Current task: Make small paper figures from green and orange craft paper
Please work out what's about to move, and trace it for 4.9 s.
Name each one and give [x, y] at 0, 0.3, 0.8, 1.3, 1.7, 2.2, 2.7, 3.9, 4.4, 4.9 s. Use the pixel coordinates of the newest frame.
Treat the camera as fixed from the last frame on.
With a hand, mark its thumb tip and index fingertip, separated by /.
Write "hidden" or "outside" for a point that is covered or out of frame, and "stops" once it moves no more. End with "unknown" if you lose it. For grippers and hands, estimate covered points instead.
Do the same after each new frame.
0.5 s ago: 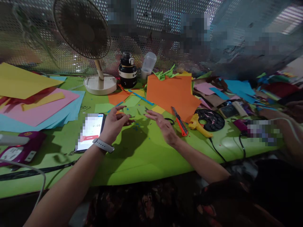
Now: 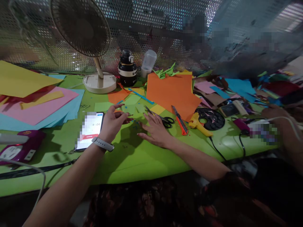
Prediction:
green paper figure with blue dots: [126, 110] [126, 110] [132, 114] [139, 119] [140, 119] [142, 122] stops
left hand: [130, 113]/[124, 105] [131, 114]/[125, 106] [137, 118]/[132, 111] [143, 123]/[142, 116] [142, 123]/[142, 116] [144, 126]/[145, 118] [144, 125]/[145, 118] [145, 127]/[146, 118] [144, 126]/[146, 119] [143, 124]/[143, 117]
right hand: [139, 136]/[138, 123] [138, 136]/[138, 125] [159, 115]/[146, 110] [150, 125]/[141, 116] [150, 126]/[143, 116] [150, 122]/[147, 110] stops

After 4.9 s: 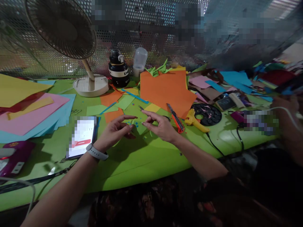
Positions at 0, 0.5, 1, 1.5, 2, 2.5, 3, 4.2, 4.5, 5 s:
right hand: [144, 124]/[140, 111] [142, 127]/[139, 113] [142, 130]/[139, 114] [142, 130]/[139, 115] [140, 130]/[140, 113] [141, 130]/[139, 114] [141, 131]/[139, 114] [141, 128]/[139, 114] [141, 127]/[138, 113] [143, 126]/[138, 110]

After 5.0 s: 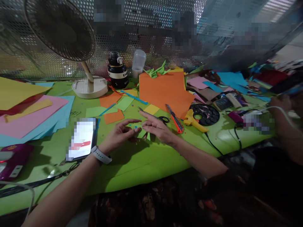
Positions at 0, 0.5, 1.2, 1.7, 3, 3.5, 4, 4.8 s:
green paper figure with blue dots: [137, 129] [137, 122] [125, 114] [118, 109] [119, 110] [121, 110] [122, 111] [124, 112]
yellow hot glue gun: [193, 122] [193, 122] [193, 122] [193, 122] [193, 122] [192, 121] [200, 113] [141, 126]
left hand: [140, 130]/[141, 121] [130, 118]/[131, 120] [126, 117]/[124, 117] [120, 114]/[116, 113] [122, 115]/[118, 115] [122, 115]/[119, 115] [124, 116]/[121, 115] [128, 118]/[124, 117]
right hand: [143, 126]/[138, 111] [144, 122]/[141, 105] [177, 110]/[183, 99] [182, 118]/[188, 114] [140, 140]/[136, 124] [192, 125]/[198, 106] [197, 119]/[213, 101] [143, 130]/[151, 103]

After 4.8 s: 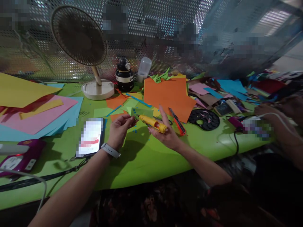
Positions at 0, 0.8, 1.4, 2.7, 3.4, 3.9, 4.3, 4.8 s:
yellow hot glue gun: [153, 124] [154, 124] [154, 123] [154, 124] [154, 124] [183, 124] [194, 125] [195, 129]
right hand: [149, 130]/[157, 105] [149, 130]/[157, 106] [150, 129]/[158, 106] [150, 129]/[156, 107] [150, 130]/[158, 107] [179, 129]/[192, 110] [187, 130]/[205, 108] [178, 109]/[151, 110]

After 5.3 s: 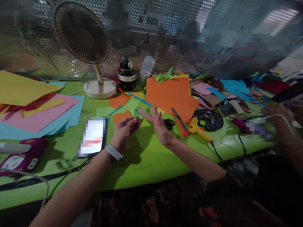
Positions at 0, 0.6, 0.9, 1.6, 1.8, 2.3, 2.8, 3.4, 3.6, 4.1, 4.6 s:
green paper figure with blue dots: [135, 114] [135, 113] [135, 113] [136, 113] [136, 113] [136, 113] [139, 114] [143, 119] stops
left hand: [138, 119]/[135, 118] [139, 120]/[136, 119] [139, 120]/[135, 119] [139, 119]/[136, 119] [139, 119]/[136, 119] [139, 120]/[135, 119] [142, 121]/[138, 120] [147, 125]/[144, 126] [147, 125]/[144, 127] [146, 124]/[144, 127] [144, 123]/[143, 124]
right hand: [159, 113]/[139, 110] [157, 114]/[139, 111] [155, 113]/[139, 110] [148, 118]/[138, 111] [146, 120]/[138, 111] [144, 123]/[137, 112] [148, 116]/[146, 105] [149, 118]/[146, 114] stops

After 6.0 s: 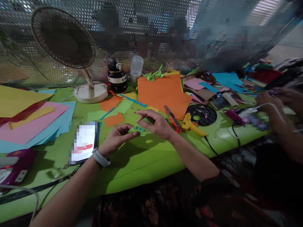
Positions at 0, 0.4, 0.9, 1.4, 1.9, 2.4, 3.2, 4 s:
green paper figure with blue dots: [139, 129] [132, 121] [132, 122] [133, 123] [134, 123] [136, 129] [133, 119] [132, 123]
left hand: [137, 134]/[136, 132] [132, 128]/[129, 126] [132, 129]/[129, 127] [132, 129]/[128, 129] [133, 130]/[129, 129] [133, 134]/[129, 134] [133, 123]/[133, 124] [135, 127]/[134, 124]
right hand: [139, 122]/[135, 114] [139, 124]/[138, 123] [139, 124]/[138, 123] [139, 124]/[138, 122] [138, 124]/[138, 123] [142, 119]/[139, 116] [142, 117]/[139, 111] [140, 119]/[138, 111]

